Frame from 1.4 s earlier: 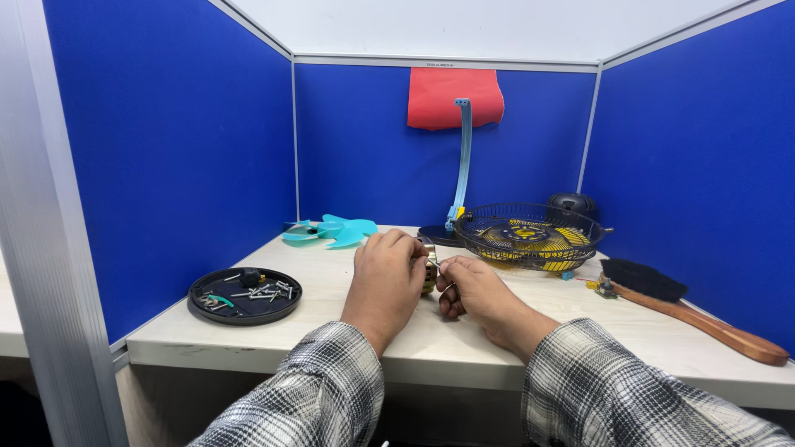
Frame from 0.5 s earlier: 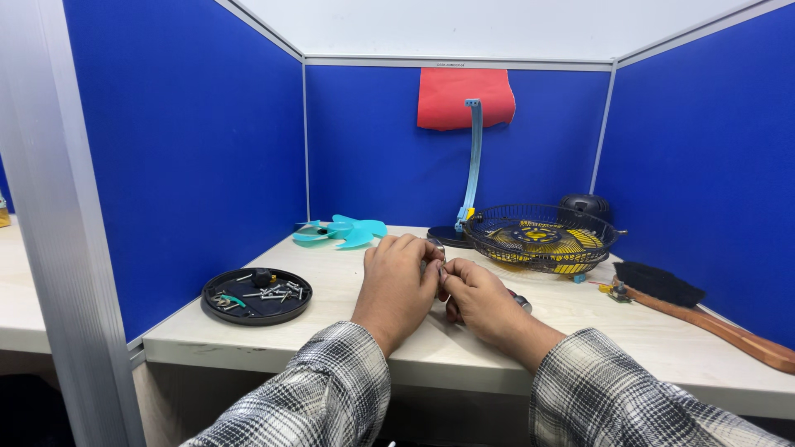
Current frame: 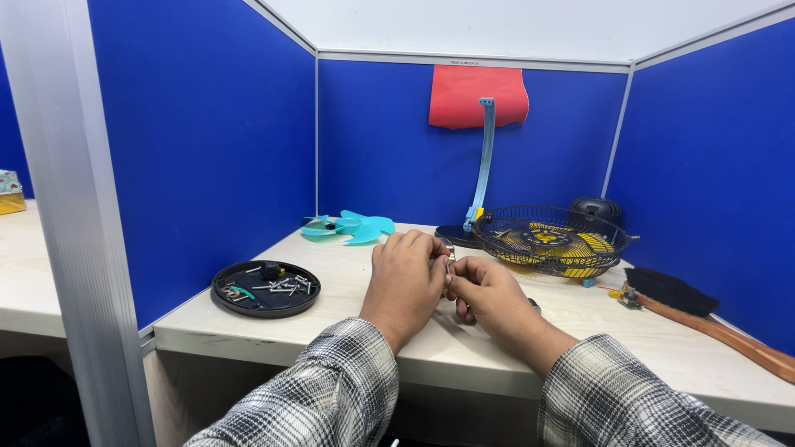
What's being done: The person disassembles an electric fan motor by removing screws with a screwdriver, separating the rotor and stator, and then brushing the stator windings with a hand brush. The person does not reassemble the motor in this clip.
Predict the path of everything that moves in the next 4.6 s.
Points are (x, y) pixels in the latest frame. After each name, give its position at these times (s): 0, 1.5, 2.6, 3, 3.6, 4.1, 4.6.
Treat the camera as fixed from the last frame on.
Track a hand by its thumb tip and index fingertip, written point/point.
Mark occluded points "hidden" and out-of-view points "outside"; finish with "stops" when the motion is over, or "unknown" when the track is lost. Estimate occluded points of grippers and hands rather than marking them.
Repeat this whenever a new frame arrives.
left hand: (446, 258)/(442, 258) (443, 260)/(438, 261) (441, 262)/(438, 256) (442, 260)/(437, 263) (442, 273)/(436, 262) (435, 276)/(438, 256) (435, 277)/(439, 256)
right hand: (446, 279)/(442, 283) (445, 281)/(442, 291) (462, 270)/(453, 280) stops

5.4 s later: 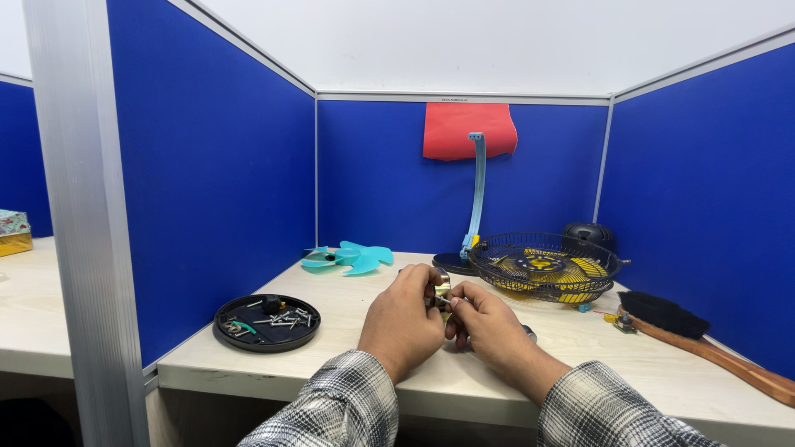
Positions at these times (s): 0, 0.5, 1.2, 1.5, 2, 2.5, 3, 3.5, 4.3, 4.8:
brass-colored metal fan motor: (439, 293) (438, 292) (439, 291) (438, 291) (438, 295) (439, 295) (424, 295) (423, 296) (426, 291) (420, 290)
red and black screwdriver: (529, 333) (529, 333) (529, 333) (529, 333) (529, 333) (529, 333) (529, 333) hidden hidden (488, 312)
left hand: (434, 307)/(436, 283) (435, 307)/(435, 284) (440, 300)/(435, 285) (441, 301)/(434, 287) (440, 308)/(434, 288) (441, 299)/(438, 292) (307, 284)/(306, 289) (392, 291)/(381, 249) (416, 297)/(403, 273) (404, 286)/(395, 296)
right hand: (454, 299)/(444, 308) (453, 300)/(443, 310) (453, 298)/(442, 309) (452, 298)/(443, 310) (451, 300)/(443, 311) (448, 297)/(440, 308) (448, 299)/(444, 311) (459, 308)/(459, 301) (461, 319)/(451, 276) (498, 322)/(506, 302)

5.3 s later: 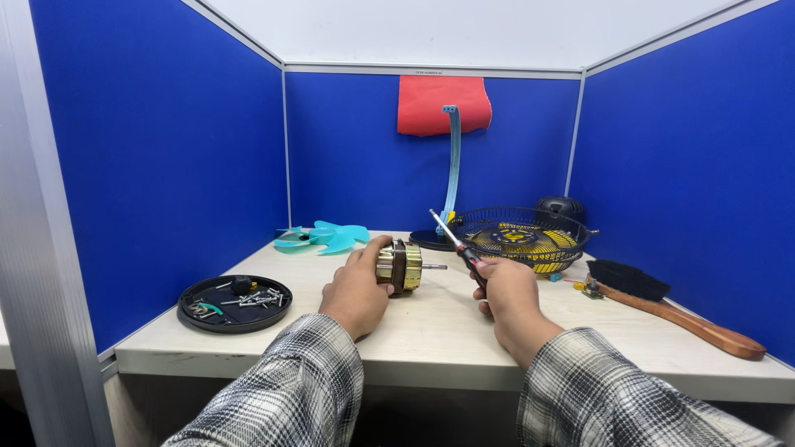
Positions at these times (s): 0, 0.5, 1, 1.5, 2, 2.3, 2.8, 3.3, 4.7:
red and black screwdriver: (465, 253) (447, 275) (453, 282) (454, 279) (454, 279) (454, 276) (455, 280) (449, 285) (458, 264)
left hand: (389, 291)/(387, 241) (376, 278)/(374, 244) (390, 271)/(378, 251) (383, 269)/(370, 251) (383, 270)/(371, 250) (383, 270)/(370, 250) (383, 276)/(372, 252) (375, 281)/(367, 253) (386, 277)/(370, 250)
right hand: (482, 263)/(472, 261) (463, 272)/(466, 287) (477, 274)/(460, 298) (482, 276)/(461, 297) (480, 273)/(457, 296) (477, 273)/(466, 291) (471, 270)/(454, 297) (465, 273)/(455, 302) (487, 260)/(496, 262)

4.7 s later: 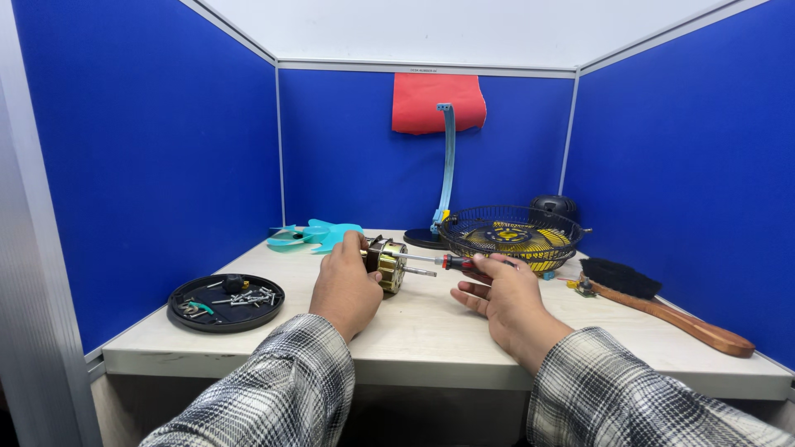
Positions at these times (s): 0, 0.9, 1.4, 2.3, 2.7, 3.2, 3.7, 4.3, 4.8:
right hand: (481, 258)/(489, 260) (493, 241)/(490, 259) (497, 243)/(492, 245) (489, 249)/(495, 261) (494, 249)/(496, 266) (493, 255)/(494, 262) (491, 263)/(494, 264) (495, 248)/(494, 261) (487, 246)/(492, 265)

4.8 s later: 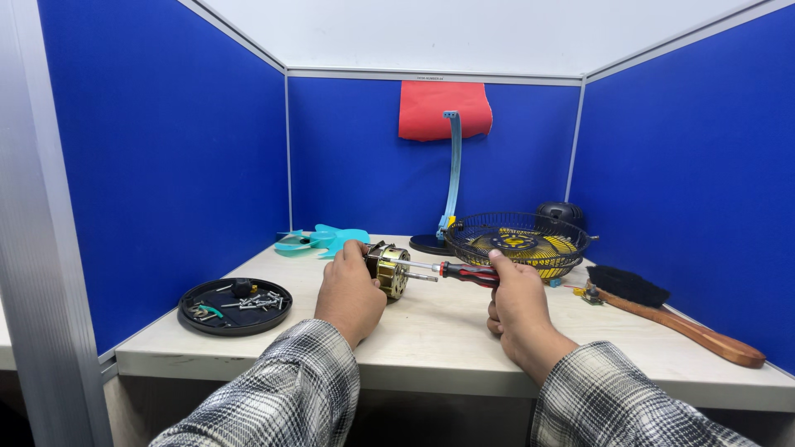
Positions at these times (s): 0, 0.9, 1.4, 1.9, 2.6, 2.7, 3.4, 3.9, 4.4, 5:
red and black screwdriver: (448, 269) (452, 267) (451, 268) (450, 267) (448, 268) (450, 270) (446, 273) (442, 273) (487, 272) (455, 292)
left hand: (376, 284)/(361, 252) (380, 285)/(364, 254) (379, 284)/(362, 254) (378, 284)/(361, 253) (377, 284)/(360, 252) (377, 284)/(361, 254) (375, 284)/(357, 253) (373, 281)/(355, 251) (378, 282)/(361, 251) (402, 285)/(365, 251)
right hand: (493, 253)/(498, 271) (496, 257)/(501, 269) (490, 254)/(515, 264) (491, 258)/(518, 259) (485, 265)/(513, 259) (492, 268)/(516, 262) (499, 250)/(493, 274) (480, 266)/(493, 273) (533, 284)/(522, 270) (476, 304)/(462, 298)

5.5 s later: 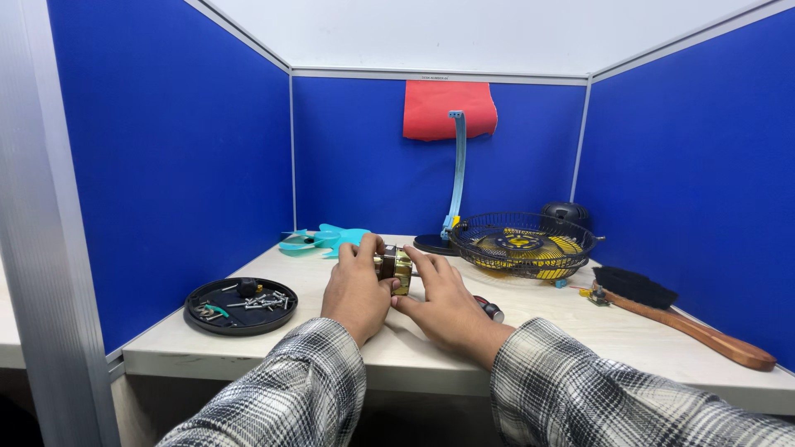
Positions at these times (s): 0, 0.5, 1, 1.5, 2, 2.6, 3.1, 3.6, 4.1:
right hand: (393, 302)/(410, 247) (394, 309)/(411, 251) (388, 315)/(413, 249) (393, 326)/(415, 255) (390, 322)/(414, 251) (399, 327)/(414, 252) (397, 325)/(415, 254) (393, 326)/(415, 252) (388, 323)/(417, 240)

